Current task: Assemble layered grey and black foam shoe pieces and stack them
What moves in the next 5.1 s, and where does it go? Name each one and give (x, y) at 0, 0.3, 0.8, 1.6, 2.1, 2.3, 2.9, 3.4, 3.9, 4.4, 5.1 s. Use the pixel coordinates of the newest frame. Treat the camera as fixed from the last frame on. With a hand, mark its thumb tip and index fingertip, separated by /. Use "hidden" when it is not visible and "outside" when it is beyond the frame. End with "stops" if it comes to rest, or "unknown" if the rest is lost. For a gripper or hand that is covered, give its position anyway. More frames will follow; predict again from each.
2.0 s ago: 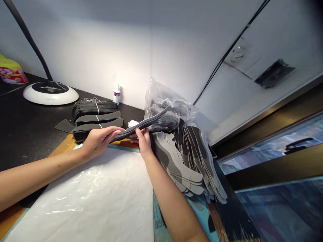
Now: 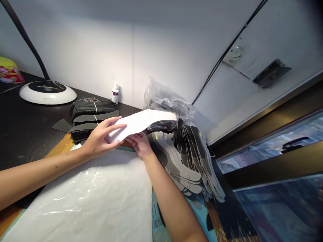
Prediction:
grey and black foam shoe panels with yellow logo: (137, 123) (129, 108) (126, 125) (133, 125) (134, 128) (134, 128) (131, 127) (126, 122) (131, 149) (119, 188) (120, 187)
white rubber band: hidden hidden hidden hidden hidden hidden hidden hidden (144, 138) (133, 145) (129, 137)
left hand: (121, 140)/(126, 127) (111, 130)/(124, 124) (110, 123)/(128, 135) (113, 123)/(111, 126) (112, 123)/(113, 119) (110, 122)/(113, 118) (118, 127)/(114, 125) (113, 122)/(108, 121) (114, 124)/(114, 132) (125, 150)/(133, 143) (124, 139)/(122, 146)
right hand: (128, 133)/(129, 128) (131, 130)/(128, 124) (130, 129)/(130, 131) (133, 128)/(138, 135) (134, 127)/(138, 135) (134, 127)/(139, 136) (129, 134)/(128, 139) (133, 129)/(134, 128) (151, 126)/(145, 124) (140, 134)/(135, 133) (139, 128)/(136, 126)

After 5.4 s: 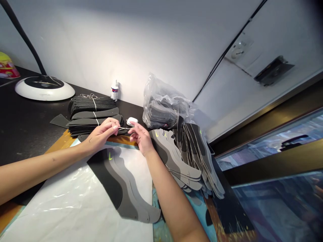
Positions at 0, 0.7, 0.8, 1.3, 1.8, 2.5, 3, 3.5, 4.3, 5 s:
white rubber band: (123, 128) (118, 126) (117, 126) (115, 127) (116, 127) (115, 130) (117, 133) (115, 130) (122, 130) (123, 127)
small thin dark metal tool: (126, 129) (120, 133) (119, 133) (119, 133) (121, 133) (121, 131) (122, 132) (122, 133) (124, 132) (125, 131)
left hand: (118, 126)/(116, 134) (114, 127)/(121, 121) (115, 126)/(120, 120) (115, 121)/(118, 121) (116, 122)/(120, 122) (119, 126)/(124, 124) (122, 130)/(129, 131) (115, 121)/(123, 125) (116, 126)/(121, 128) (118, 126)/(119, 126)
right hand: (134, 126)/(130, 123) (124, 135)/(126, 140) (124, 135)/(126, 141) (124, 135)/(126, 141) (125, 135)/(127, 141) (121, 135)/(119, 131) (119, 135)/(117, 131) (126, 132)/(126, 137) (129, 127)/(130, 134) (130, 126)/(129, 133)

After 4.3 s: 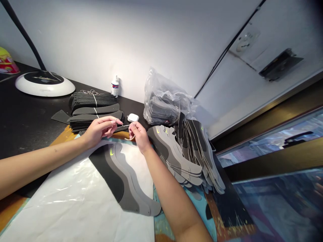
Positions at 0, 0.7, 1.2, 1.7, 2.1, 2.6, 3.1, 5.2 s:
right hand: (129, 123)/(130, 130) (131, 122)/(130, 130) (132, 121)/(130, 129) (131, 122)/(129, 131) (133, 120)/(133, 129) (136, 120)/(135, 128) (136, 120)/(135, 128) (121, 127)/(122, 127)

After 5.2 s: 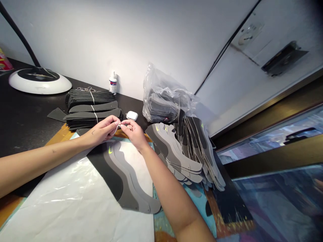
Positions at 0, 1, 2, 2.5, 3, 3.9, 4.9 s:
white rubber band: (119, 126) (118, 125) (116, 130) (116, 133) (116, 129) (119, 127) (116, 127)
small thin dark metal tool: hidden hidden hidden hidden hidden (123, 129) (131, 128)
right hand: (119, 125)/(121, 125) (122, 127)/(121, 128) (122, 135)/(123, 136) (117, 134)/(121, 141) (120, 127)/(119, 135) (121, 130)/(119, 125) (124, 127)/(121, 126)

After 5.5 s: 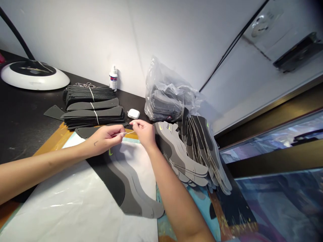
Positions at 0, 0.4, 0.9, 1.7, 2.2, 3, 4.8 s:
white rubber band: (124, 133) (124, 128) (123, 127) (120, 126) (124, 129) (121, 130) (129, 132)
loose pile of grey and black shoe panels: (178, 152) (178, 152) (178, 152) (178, 152) (178, 152) (178, 152) (192, 155)
left hand: (124, 137)/(116, 142) (122, 126)/(119, 132) (121, 129)/(115, 134) (120, 128)/(112, 134) (121, 126)/(113, 135) (120, 129)/(118, 135) (122, 130)/(119, 137)
right hand: (135, 122)/(131, 124) (123, 128)/(121, 125) (122, 127)/(121, 127) (119, 129)/(118, 126) (127, 125)/(127, 126) (129, 126)/(127, 125) (181, 110)/(175, 121)

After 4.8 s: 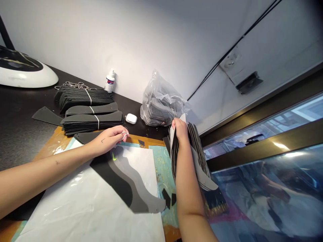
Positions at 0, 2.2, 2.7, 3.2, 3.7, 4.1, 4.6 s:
white rubber band: (124, 135) (108, 134) (110, 134) (112, 134) (114, 134) (109, 142) (110, 138)
loose pile of grey and black shoe panels: (188, 156) hidden (184, 156) (183, 158) (180, 159) stops

